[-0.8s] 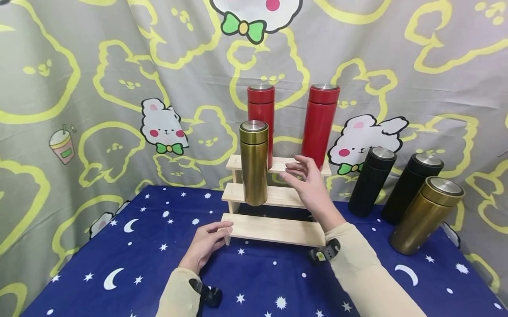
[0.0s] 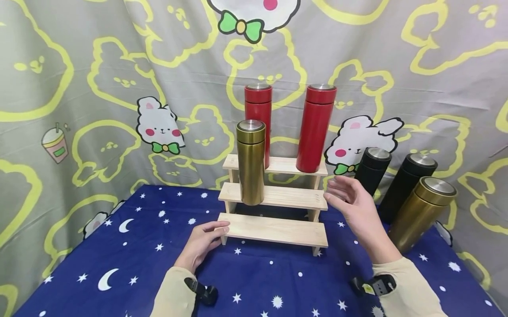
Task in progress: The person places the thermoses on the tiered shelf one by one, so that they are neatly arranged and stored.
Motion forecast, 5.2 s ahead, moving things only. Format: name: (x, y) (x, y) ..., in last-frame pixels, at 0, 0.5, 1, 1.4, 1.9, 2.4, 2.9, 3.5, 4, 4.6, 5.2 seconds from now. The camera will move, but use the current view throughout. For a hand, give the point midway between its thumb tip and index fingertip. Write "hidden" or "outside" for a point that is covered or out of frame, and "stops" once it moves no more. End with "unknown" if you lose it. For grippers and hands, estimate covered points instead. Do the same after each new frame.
gold thermos: (420, 216) (420, 216) (420, 216) (420, 216) (420, 216) (420, 216) (420, 216) (415, 215) (414, 215) (406, 216) (396, 209)
right hand: (332, 186) (355, 199) (381, 212) (405, 222) (434, 230) (443, 224) (429, 219) (411, 218) (414, 219) (409, 216) (399, 210)

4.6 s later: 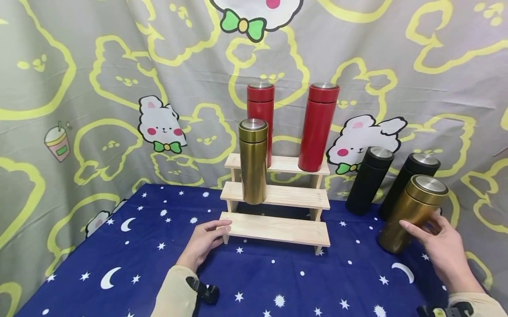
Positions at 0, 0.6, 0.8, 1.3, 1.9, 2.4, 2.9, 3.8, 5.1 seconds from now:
gold thermos: (410, 215) (400, 208) (396, 208) (387, 199) (377, 191) (366, 182) (350, 175) (324, 165) (320, 166)
right hand: (412, 215) (401, 209) (396, 209) (388, 201) (379, 193) (368, 183) (350, 177) (326, 165) (325, 165)

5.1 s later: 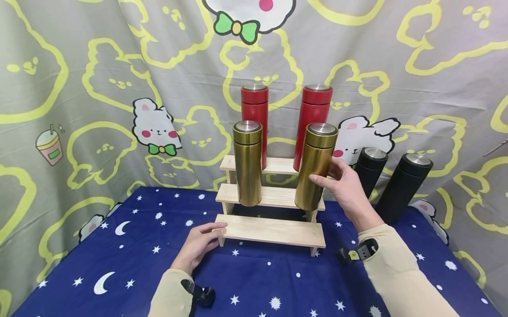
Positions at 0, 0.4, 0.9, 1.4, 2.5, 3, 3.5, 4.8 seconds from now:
right hand: (319, 166) (323, 167) (334, 177) (346, 187) (374, 194) (375, 196) (377, 193) (371, 182)

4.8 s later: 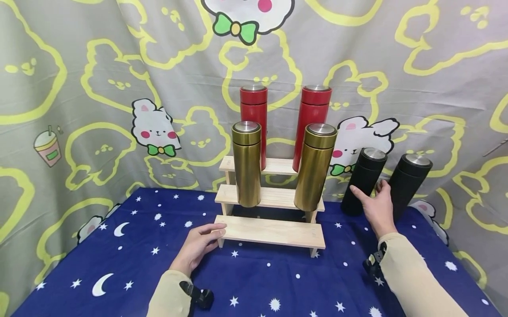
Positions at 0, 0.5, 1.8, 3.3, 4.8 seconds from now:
black thermos: (364, 181) (364, 181) (363, 186) (364, 200) (360, 214)
right hand: (371, 182) (367, 183) (371, 188) (372, 203) (366, 216)

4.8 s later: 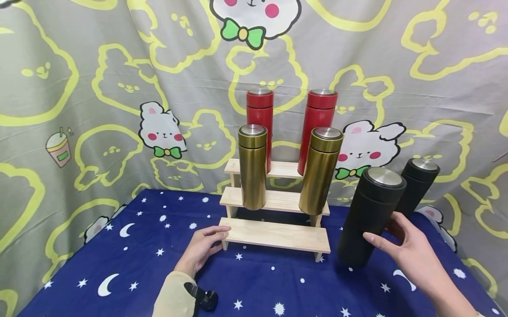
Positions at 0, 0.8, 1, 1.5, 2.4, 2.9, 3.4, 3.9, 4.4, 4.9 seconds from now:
black thermos: (369, 217) (350, 217) (343, 216) (328, 213) (295, 212) (281, 210) (272, 209) (261, 207) (252, 207) (248, 206)
right hand: (372, 220) (352, 221) (344, 221) (329, 217) (297, 217) (282, 215) (274, 214) (263, 211) (254, 210) (251, 207)

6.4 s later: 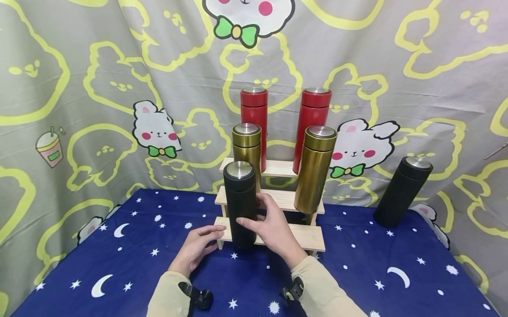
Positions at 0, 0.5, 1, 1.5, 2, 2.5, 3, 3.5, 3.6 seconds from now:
right hand: (244, 208) (247, 206) (268, 214) (291, 221) (319, 224) (354, 217) (385, 214) (401, 210) (404, 210)

